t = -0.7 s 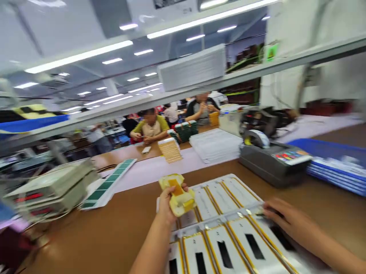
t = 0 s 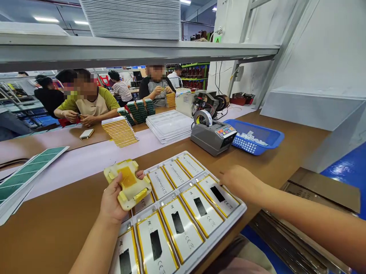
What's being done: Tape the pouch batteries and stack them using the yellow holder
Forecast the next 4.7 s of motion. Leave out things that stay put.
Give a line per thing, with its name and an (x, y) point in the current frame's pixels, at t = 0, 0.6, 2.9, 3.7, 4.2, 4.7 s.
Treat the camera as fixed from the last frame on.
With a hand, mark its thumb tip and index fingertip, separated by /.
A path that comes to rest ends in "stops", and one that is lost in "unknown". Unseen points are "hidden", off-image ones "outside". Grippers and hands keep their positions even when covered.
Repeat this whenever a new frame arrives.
yellow battery holder: (128, 183) (128, 188) (114, 202) (71, 217) (73, 226) (64, 224)
pouch battery with black tape: (219, 196) (181, 173) hidden hidden hidden hidden
yellow-edged pouch battery: (190, 164) hidden (105, 195) hidden hidden hidden
thin black stick tool: hidden hidden (176, 175) (189, 175) (190, 176) (191, 173)
left hand: (124, 176)/(134, 168) (109, 177)/(134, 171) (92, 188)/(117, 176) (82, 212)/(67, 204) (84, 220)/(70, 215) (82, 217)/(64, 216)
right hand: (223, 179)/(224, 184) (180, 166)/(186, 169) (171, 167)/(175, 171) (188, 174)/(183, 175) (189, 175)/(186, 177) (192, 172)/(189, 174)

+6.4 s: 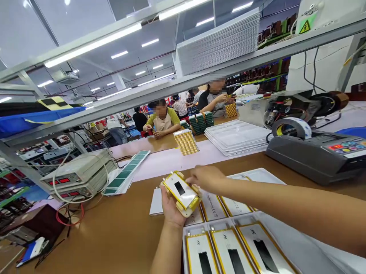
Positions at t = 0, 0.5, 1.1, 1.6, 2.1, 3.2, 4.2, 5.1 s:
yellow battery holder: (182, 197) (184, 195) (183, 197) (183, 207) (180, 203) (161, 195) (159, 195) (159, 191)
pouch battery with black tape: (180, 190) (182, 188) (183, 189) (177, 198) hidden hidden hidden hidden
yellow-edged pouch battery: (236, 204) (236, 204) (250, 194) (184, 190) (176, 195) hidden hidden hidden
white plastic tray: (252, 218) (252, 218) (252, 218) (252, 218) (252, 218) (252, 218) (247, 213) (244, 199)
thin black stick tool: hidden hidden hidden hidden (228, 201) (253, 201) (264, 202) (256, 199)
left hand: (164, 185)/(180, 178) (167, 183)/(182, 177) (167, 183)/(181, 178) (165, 186)/(183, 179) (160, 189)/(178, 181) (167, 196)/(158, 187) (188, 219)/(180, 207) (163, 190)/(156, 189)
right hand: (190, 180)/(196, 181) (263, 178)/(262, 182) (246, 178)/(257, 187) (186, 181)/(187, 182) (224, 191)/(224, 192) (249, 191)/(241, 191) (279, 209)/(259, 197) (260, 193)/(257, 197)

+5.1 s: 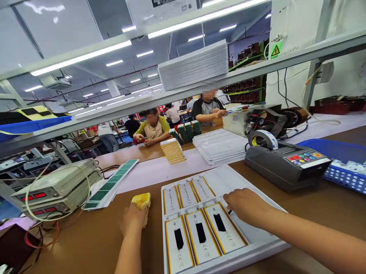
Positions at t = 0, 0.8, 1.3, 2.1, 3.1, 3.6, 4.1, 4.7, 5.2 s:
yellow battery holder: (141, 205) (161, 212) (160, 213) (157, 215) (149, 209) (137, 202) (145, 204) (155, 194) (163, 214)
pouch battery with black tape: (224, 227) (185, 192) (162, 204) (161, 206) hidden hidden hidden hidden hidden
pouch battery with black tape: (201, 236) (201, 236) (201, 236) (201, 236) (201, 236) (201, 236) (198, 219) (195, 202) (169, 202)
yellow-edged pouch battery: (202, 188) (202, 188) (202, 188) (188, 181) (151, 202) (139, 196) (139, 205) (138, 214) (138, 214)
thin black stick tool: (230, 211) (212, 194) (204, 186) hidden (214, 224) (213, 224) hidden hidden hidden
left hand: (145, 204)/(138, 204) (155, 197)/(171, 193) (147, 198)/(165, 192) (147, 200)/(163, 194) (147, 201)/(151, 190) (137, 195)/(137, 191) (149, 207)/(141, 195) (155, 193)/(149, 186) (155, 196)/(168, 190)
right hand: (233, 205)/(231, 209) (188, 190)/(191, 195) (205, 183)/(207, 183) (188, 182)/(192, 186) (216, 215)/(215, 218) (209, 218)/(210, 222) unknown

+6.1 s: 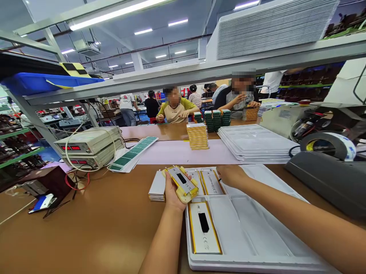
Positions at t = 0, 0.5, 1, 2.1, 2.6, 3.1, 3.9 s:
yellow battery holder: (182, 186) (183, 188) (184, 188) (159, 169) (161, 174) (164, 172) (167, 168)
yellow-edged pouch battery: (211, 182) (201, 163) (182, 180) (164, 163) hidden hidden hidden
thin black stick tool: (220, 180) (213, 177) (205, 173) (221, 195) (219, 196) (219, 197) (220, 206)
left hand: (168, 172)/(181, 170) (170, 172)/(183, 170) (167, 173)/(182, 167) (164, 160)/(165, 159) (168, 178)/(162, 165) unknown
right hand: (224, 176)/(222, 177) (201, 164)/(204, 169) (207, 174)/(206, 173) (228, 195)/(229, 202) (227, 197)/(225, 201) (227, 198)/(225, 203) (226, 200)/(228, 209)

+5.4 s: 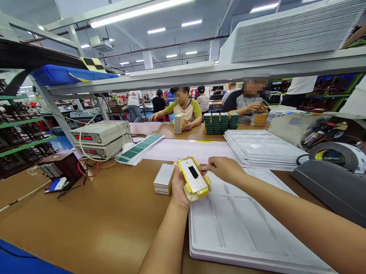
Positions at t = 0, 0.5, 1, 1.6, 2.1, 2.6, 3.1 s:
yellow battery holder: (193, 181) (185, 180) (187, 180) (192, 182) (181, 167) (164, 167) (166, 167)
yellow-edged pouch battery: (199, 177) (199, 177) (203, 152) (192, 174) (185, 162) hidden hidden
thin black stick tool: hidden (207, 178) (220, 184) (240, 194) (249, 201) (246, 199) (248, 198)
left hand: (178, 165)/(194, 162) (177, 162)/(187, 168) (175, 163)/(189, 163) (175, 166)/(194, 162) (184, 157)/(185, 156) (171, 170)/(164, 155) (172, 169)/(165, 160)
right hand: (205, 166)/(210, 170) (207, 176)/(210, 177) (204, 153)/(204, 158) (239, 190)/(243, 195) (254, 204)/(251, 204) stops

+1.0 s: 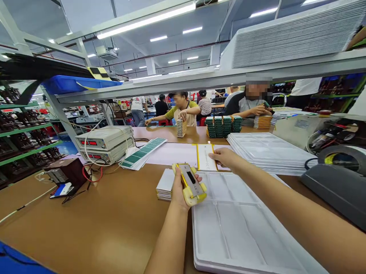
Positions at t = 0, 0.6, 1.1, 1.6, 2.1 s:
yellow battery holder: (191, 186) (196, 189) (185, 173) (167, 173) (169, 172)
yellow-edged pouch battery: (206, 157) (195, 181) (188, 168) hidden hidden
thin black stick tool: (225, 191) (247, 201) (256, 208) (254, 206) (255, 205)
left hand: (178, 169)/(192, 169) (178, 172)/(197, 168) (188, 163)/(188, 161) (174, 176)/(167, 161) (176, 174)/(168, 166)
right hand: (208, 158)/(208, 163) (245, 197)/(249, 203) (262, 212)/(259, 212) stops

